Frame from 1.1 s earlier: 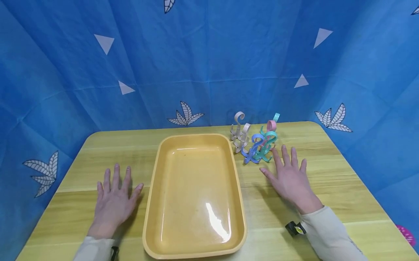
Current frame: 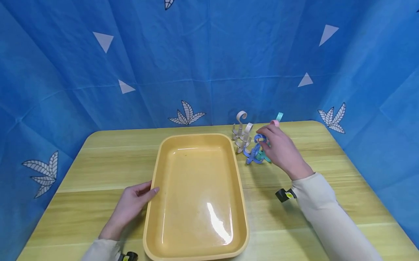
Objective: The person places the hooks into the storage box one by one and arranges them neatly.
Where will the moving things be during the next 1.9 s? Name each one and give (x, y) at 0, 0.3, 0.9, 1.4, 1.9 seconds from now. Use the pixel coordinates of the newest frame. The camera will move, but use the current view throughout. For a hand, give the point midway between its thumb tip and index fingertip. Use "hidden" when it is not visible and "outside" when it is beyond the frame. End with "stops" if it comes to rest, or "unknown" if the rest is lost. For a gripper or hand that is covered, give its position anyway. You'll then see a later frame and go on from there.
blue plastic hook: (255, 151) (254, 151) (252, 152) (250, 151) (234, 144)
right hand: (259, 138) (259, 138) (257, 137) (254, 134) (238, 127)

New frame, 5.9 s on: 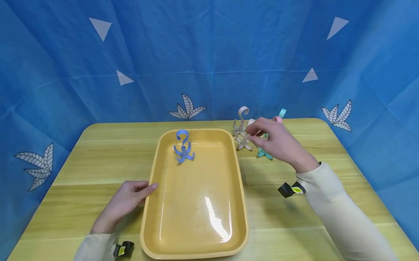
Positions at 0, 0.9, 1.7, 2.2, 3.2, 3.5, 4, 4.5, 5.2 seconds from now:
teal plastic hook: (264, 152) (269, 145) (269, 145) (268, 146) (265, 144) (255, 139) (239, 134) (225, 137) (217, 142)

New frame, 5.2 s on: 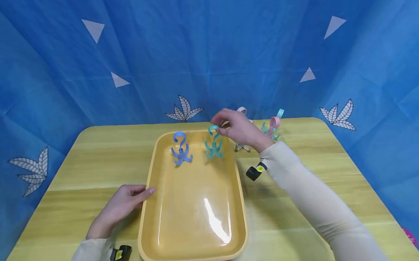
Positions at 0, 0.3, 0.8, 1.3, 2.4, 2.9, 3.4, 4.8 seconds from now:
off-white plastic hook: (243, 146) (243, 146) (243, 146) (243, 146) (243, 146) (245, 135) (244, 134) (255, 130)
right hand: (215, 128) (214, 130) (215, 133) (227, 129) (251, 123) (246, 123) (247, 124) (259, 122)

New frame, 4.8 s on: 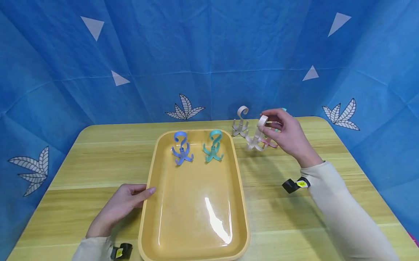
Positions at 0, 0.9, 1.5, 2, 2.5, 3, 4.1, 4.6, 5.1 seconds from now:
off-white plastic hook: (257, 134) (247, 140) (234, 149) (215, 157) (200, 163) (187, 168) stops
right hand: (261, 122) (250, 128) (234, 136) (213, 146) (197, 151) (184, 157) (191, 154) (211, 145) (237, 130)

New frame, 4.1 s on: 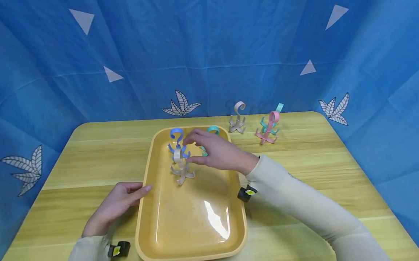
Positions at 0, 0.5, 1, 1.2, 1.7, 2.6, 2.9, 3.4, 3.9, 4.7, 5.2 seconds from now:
pink plastic hook: (268, 129) (268, 129) (268, 129) (268, 129) (268, 129) (267, 130) (267, 130) (271, 129) (273, 131) (264, 137) (254, 137)
right hand: (188, 152) (208, 142) (234, 127) (248, 122) (273, 111) (277, 114) (277, 114) (279, 114) (281, 114) (272, 120) (258, 124)

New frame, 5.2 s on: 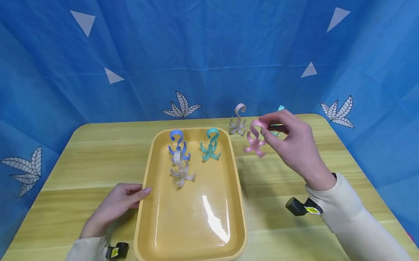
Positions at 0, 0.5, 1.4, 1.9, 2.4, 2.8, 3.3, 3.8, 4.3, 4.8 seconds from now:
pink plastic hook: (256, 140) (229, 156) (215, 168) (213, 173) stops
right hand: (259, 126) (231, 142) (214, 156) (213, 160) (216, 159) (224, 150) (235, 139) (241, 128) (243, 114) (241, 106)

